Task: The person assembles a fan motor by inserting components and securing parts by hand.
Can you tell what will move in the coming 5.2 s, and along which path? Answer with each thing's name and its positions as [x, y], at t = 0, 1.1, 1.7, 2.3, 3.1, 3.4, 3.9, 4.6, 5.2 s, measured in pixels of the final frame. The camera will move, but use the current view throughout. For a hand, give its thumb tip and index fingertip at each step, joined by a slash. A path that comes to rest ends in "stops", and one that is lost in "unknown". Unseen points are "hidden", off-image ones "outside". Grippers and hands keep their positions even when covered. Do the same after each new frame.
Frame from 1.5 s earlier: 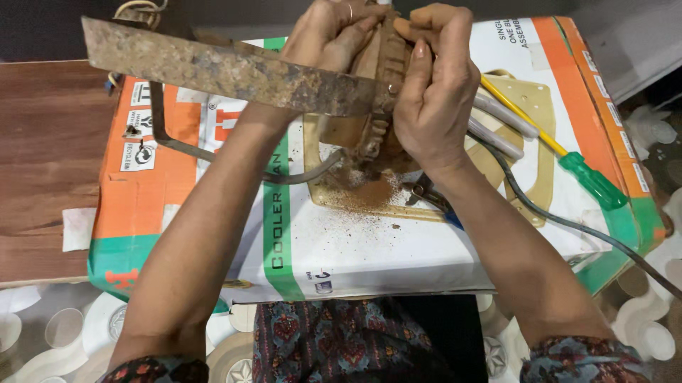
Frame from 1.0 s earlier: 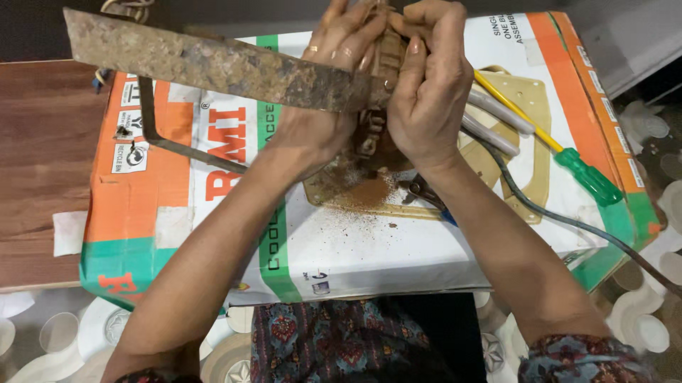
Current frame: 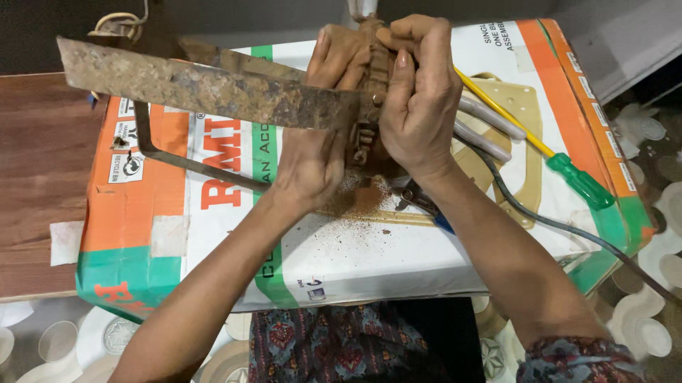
piece of brown sandpaper: [346, 43] [352, 39] [346, 43] [347, 39] [348, 29] [346, 43] [350, 37] [355, 29] [360, 55]
left hand: [345, 109]/[358, 54] [354, 107]/[371, 51] [344, 119]/[366, 70] [348, 103]/[362, 50] [363, 78]/[376, 28] [350, 108]/[376, 47] [362, 51]/[378, 5] [364, 70]/[382, 22] outside
right hand: [409, 52]/[402, 34] [414, 49]/[408, 35] [409, 50]/[403, 35] [410, 56]/[405, 34] [411, 51]/[407, 28] [408, 53]/[407, 38] [406, 51]/[398, 35] [413, 50]/[406, 33] [385, 58]/[393, 34]

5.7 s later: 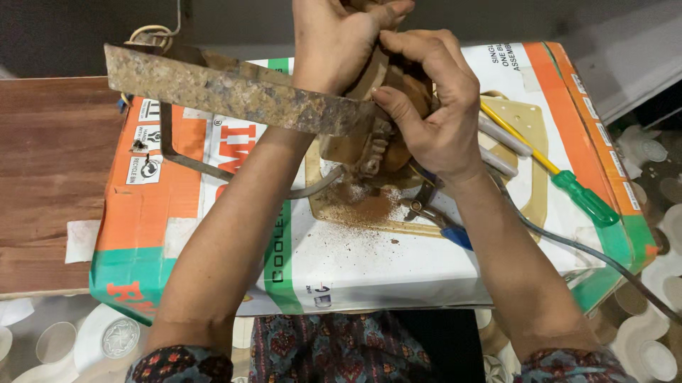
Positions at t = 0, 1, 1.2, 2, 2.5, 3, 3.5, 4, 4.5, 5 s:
piece of brown sandpaper: [373, 66] [384, 55] [388, 56] [407, 56] [417, 78] [416, 77] [408, 114] [408, 117] [404, 128] [397, 153]
left hand: outside [391, 14]/outside [389, 16]/outside [396, 73]/[426, 7] [391, 111]/[394, 24] [406, 164]/[391, 30] [405, 160]/[393, 44] [408, 166]/[397, 53] [399, 175]/[394, 51] [386, 161]/[394, 51]
right hand: [373, 95]/[390, 47] [426, 93]/[384, 87] [422, 90]/[388, 64] [392, 73]/[418, 47] [438, 103]/[434, 92] [435, 109]/[419, 94] [432, 142]/[417, 128] [423, 144]/[411, 121] [423, 154]/[408, 129] [403, 173]/[396, 158]

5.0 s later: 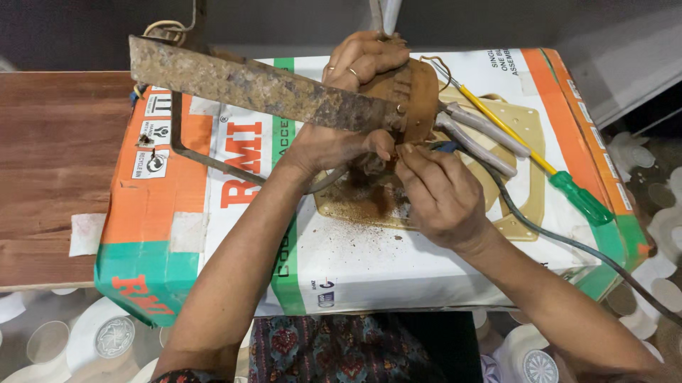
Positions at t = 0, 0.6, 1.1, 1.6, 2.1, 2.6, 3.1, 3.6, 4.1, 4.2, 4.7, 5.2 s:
piece of brown sandpaper: [405, 155] [417, 132] [419, 137] [411, 140] [449, 72] [429, 68] [424, 79] [420, 115] [426, 95] [429, 78] [431, 85] [427, 118]
left hand: [396, 163]/[405, 55] [404, 163]/[403, 58] [405, 162]/[406, 60] [407, 158]/[407, 56] [407, 162]/[407, 59] [413, 160]/[408, 55] [419, 154]/[407, 55] [415, 153]/[406, 57] [415, 154]/[407, 59] [414, 152]/[409, 57] [415, 154]/[409, 58] [415, 158]/[410, 58]
right hand: [410, 175]/[404, 160] [428, 154]/[416, 131] [424, 165]/[421, 138] [409, 155]/[411, 140] [476, 100]/[460, 89] [450, 88]/[435, 72] [451, 104]/[429, 90] [447, 144]/[430, 120] [451, 130]/[434, 101] [443, 94]/[438, 86] [442, 102]/[446, 105] [447, 149]/[430, 127]

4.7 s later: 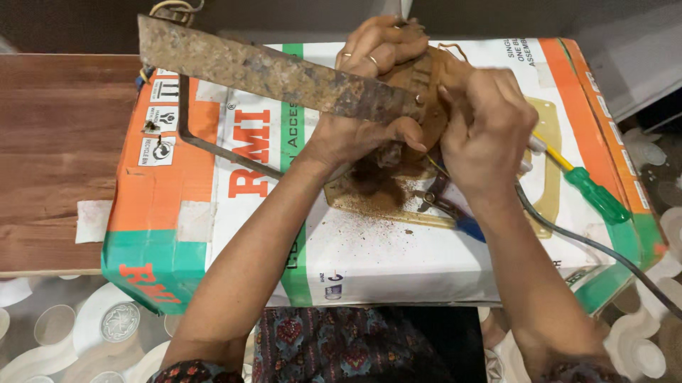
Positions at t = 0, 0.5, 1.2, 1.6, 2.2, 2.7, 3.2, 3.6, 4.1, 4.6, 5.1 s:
piece of brown sandpaper: [445, 72] [440, 107] [439, 94] [437, 105] [440, 54] [438, 73] [446, 107] [435, 105] [434, 101] [432, 109] [441, 98]
right hand: [455, 90]/[461, 94] [460, 140]/[443, 116] [465, 137]/[444, 108] [467, 136]/[441, 109] [458, 72]/[446, 61] [460, 112]/[449, 83] [463, 133]/[449, 122] [460, 142]/[445, 101] [457, 133]/[440, 111] [408, 153]/[435, 105] [453, 93]/[462, 88]

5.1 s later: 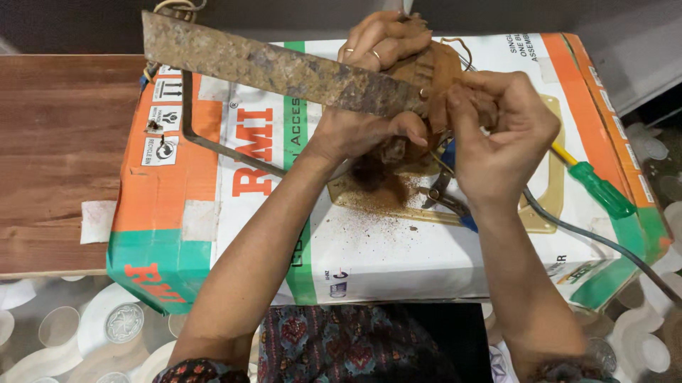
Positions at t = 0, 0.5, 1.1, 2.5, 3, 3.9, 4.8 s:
piece of brown sandpaper: [444, 94] [444, 73] [432, 116] [427, 147] [469, 115] [448, 98] [445, 114]
right hand: [456, 88]/[466, 83] [457, 88]/[454, 81] [443, 126]/[435, 120] [441, 164]/[427, 149] [457, 123]/[476, 91] [459, 98]/[466, 104] [461, 131]/[459, 126]

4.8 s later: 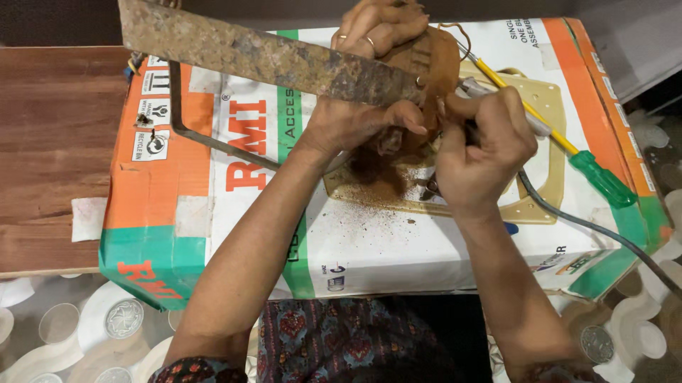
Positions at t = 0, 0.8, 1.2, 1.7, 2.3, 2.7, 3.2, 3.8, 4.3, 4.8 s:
piece of brown sandpaper: [441, 106] [440, 101] [443, 87] [448, 73] [465, 75] [447, 95] [455, 80] [449, 77] [442, 98] [451, 65]
right hand: [458, 124]/[455, 119] [464, 112]/[452, 105] [461, 108]/[454, 105] [450, 85]/[455, 62] [461, 61]/[467, 88] [440, 85]/[458, 111] [450, 75]/[461, 104] [440, 79]/[444, 79] [436, 88]/[438, 103] [454, 62]/[451, 77]

